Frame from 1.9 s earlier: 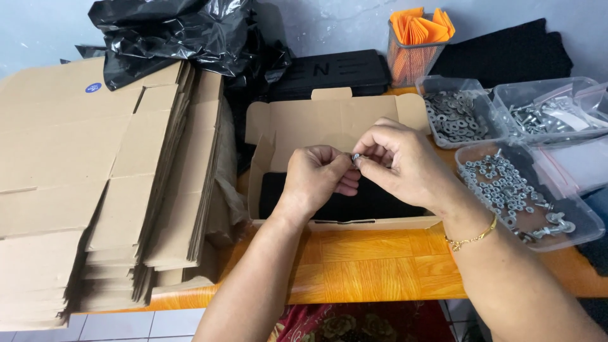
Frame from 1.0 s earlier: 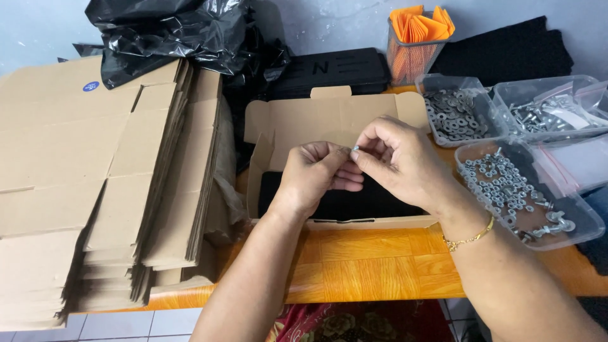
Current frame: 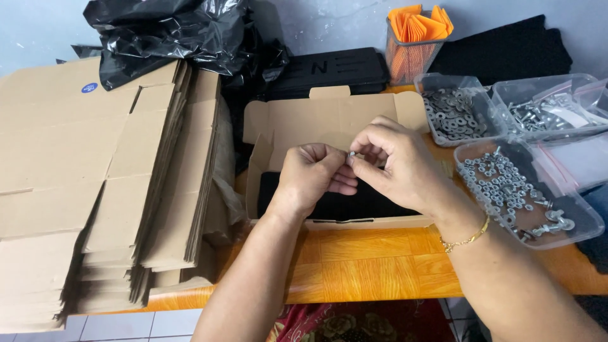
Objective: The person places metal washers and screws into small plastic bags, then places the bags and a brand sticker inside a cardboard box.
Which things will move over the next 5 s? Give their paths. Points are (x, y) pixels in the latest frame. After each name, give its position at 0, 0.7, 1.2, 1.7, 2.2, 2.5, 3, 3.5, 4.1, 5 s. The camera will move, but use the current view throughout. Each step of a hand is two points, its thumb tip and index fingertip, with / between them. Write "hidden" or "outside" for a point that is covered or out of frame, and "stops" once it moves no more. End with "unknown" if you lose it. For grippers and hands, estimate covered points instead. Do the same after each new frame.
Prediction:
silver screw with nut fitted: (351, 155) (350, 156) (350, 155) (351, 157) (352, 157) (352, 155) (354, 155) (367, 142) hidden hidden
left hand: (344, 154)/(352, 165) (343, 155)/(351, 166) (343, 155)/(351, 165) (342, 154)/(350, 165) (343, 154)/(351, 166) (344, 154)/(352, 165) (345, 155)/(353, 165) (341, 144)/(349, 145) (334, 153)/(335, 151) (339, 170)/(334, 169)
right hand: (348, 159)/(353, 152) (348, 162)/(355, 153) (349, 161)/(357, 149) (347, 165)/(352, 153) (348, 163)/(352, 153) (348, 162)/(358, 154) (352, 159)/(358, 155) (362, 149)/(369, 144) (346, 197)/(351, 190) (355, 191)/(357, 185)

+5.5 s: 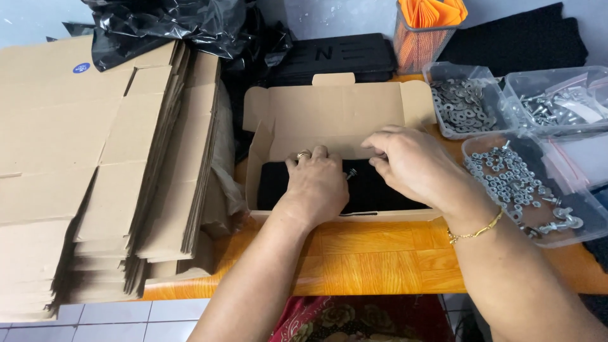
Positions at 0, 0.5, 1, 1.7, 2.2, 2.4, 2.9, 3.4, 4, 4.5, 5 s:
short silver screw: hidden hidden hidden hidden hidden hidden hidden (521, 67) (374, 144) (357, 132) (351, 130)
left hand: (342, 178)/(334, 169) (334, 191)/(330, 170) (336, 145)/(330, 126) (351, 141)/(356, 137) (355, 146)/(360, 143) (358, 149)/(361, 145) (360, 151)/(363, 149) (365, 150)/(367, 150) (382, 155)/(381, 136) (362, 137)/(364, 132) (353, 137)/(358, 133)
right hand: (371, 161)/(374, 158) (380, 181)/(373, 172) (381, 166)/(379, 153) (549, 99)/(552, 94) (542, 114)/(539, 114) (533, 122)/(527, 114) (529, 119)/(539, 121) (526, 72)/(522, 79) (380, 150)/(375, 161) (378, 158)/(370, 155) (466, 105)/(459, 102)

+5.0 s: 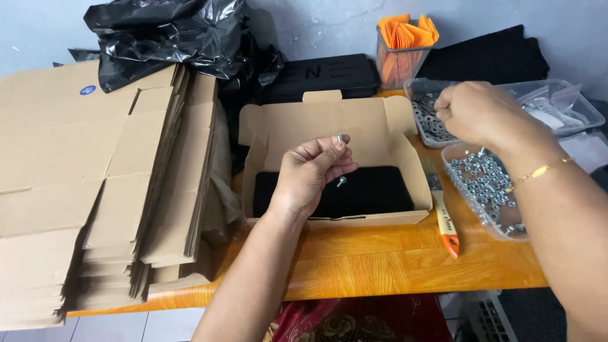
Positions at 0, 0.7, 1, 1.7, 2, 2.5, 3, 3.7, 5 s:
short silver screw: (340, 140) (346, 142) (348, 144) (354, 147) (356, 150) (369, 162) stops
flat metal washer: hidden hidden hidden (369, 138) (365, 143) (372, 153) (368, 156) (364, 155) (366, 160)
left hand: (342, 146)/(347, 142) (346, 145)/(345, 144) (347, 150)/(347, 147) (355, 152)/(353, 148) (361, 153)/(359, 149) (371, 170)/(368, 161) (370, 168)/(367, 159) (363, 162)/(364, 158) (366, 168)/(363, 163)
right hand: (443, 114)/(438, 113) (437, 130)/(442, 128) (446, 116)/(456, 130) (372, 138)/(371, 128) (369, 141)/(366, 132) (376, 149)/(375, 141) (373, 154)/(369, 147) (366, 159)/(364, 152) (371, 160)/(362, 151)

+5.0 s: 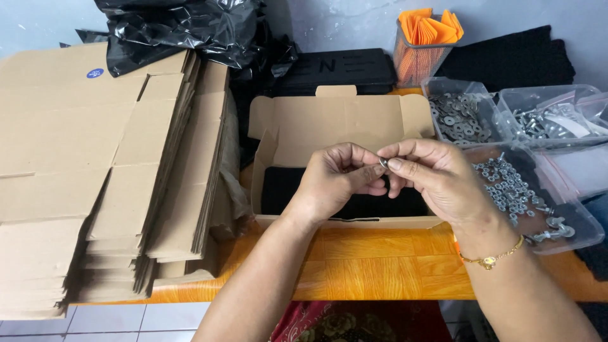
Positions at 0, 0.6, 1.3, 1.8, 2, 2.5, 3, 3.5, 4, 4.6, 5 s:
short silver screw: (382, 162) (380, 163) (372, 164) (368, 164) (370, 162) (368, 162) (370, 162) (370, 164) stops
flat metal washer: (384, 162) (381, 163) (373, 164) (368, 164) (370, 162) (368, 162) (370, 162) (370, 164) stops
small silver nut: hidden hidden hidden hidden hidden hidden hidden hidden hidden (465, 163) (374, 160)
left hand: (384, 170)/(381, 165) (380, 166)/(374, 154) (369, 162)/(365, 148) (365, 161)/(363, 150) (366, 158)/(363, 148) (365, 159)/(363, 149) (366, 160)/(363, 148) (366, 161)/(363, 151) (365, 161)/(363, 150) (363, 159)/(361, 148) (362, 161)/(358, 148)
right hand: (390, 163)/(380, 152) (387, 164)/(383, 153) (376, 169)/(369, 157) (498, 159)/(501, 157) (522, 186)/(506, 177) (516, 198)/(519, 205) (513, 184)/(496, 179) (486, 187)/(473, 174) (493, 189)/(475, 189) (467, 161)/(471, 155) (376, 160)/(372, 151)

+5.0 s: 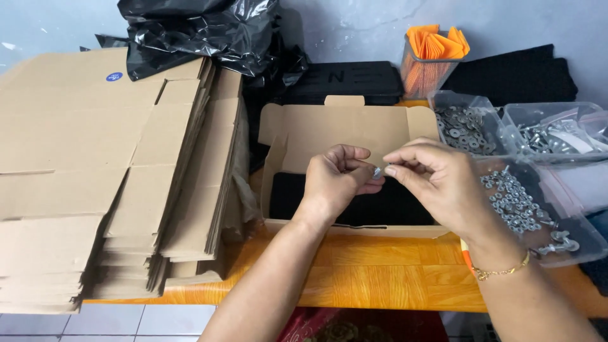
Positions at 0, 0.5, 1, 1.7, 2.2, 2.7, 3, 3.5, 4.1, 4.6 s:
small silver nut: (386, 168) (384, 171) (390, 172) (387, 173) (388, 175) (387, 174) (385, 174) (383, 175) (386, 180) (387, 182)
right hand: (388, 168)/(384, 159) (382, 173)/(377, 167) (388, 175)/(386, 169) (383, 174)/(386, 172) (384, 175)/(381, 168) (384, 176)/(382, 168) (381, 181)/(387, 164) (388, 180)/(392, 164) (384, 184)/(388, 177) (385, 185)/(391, 184)

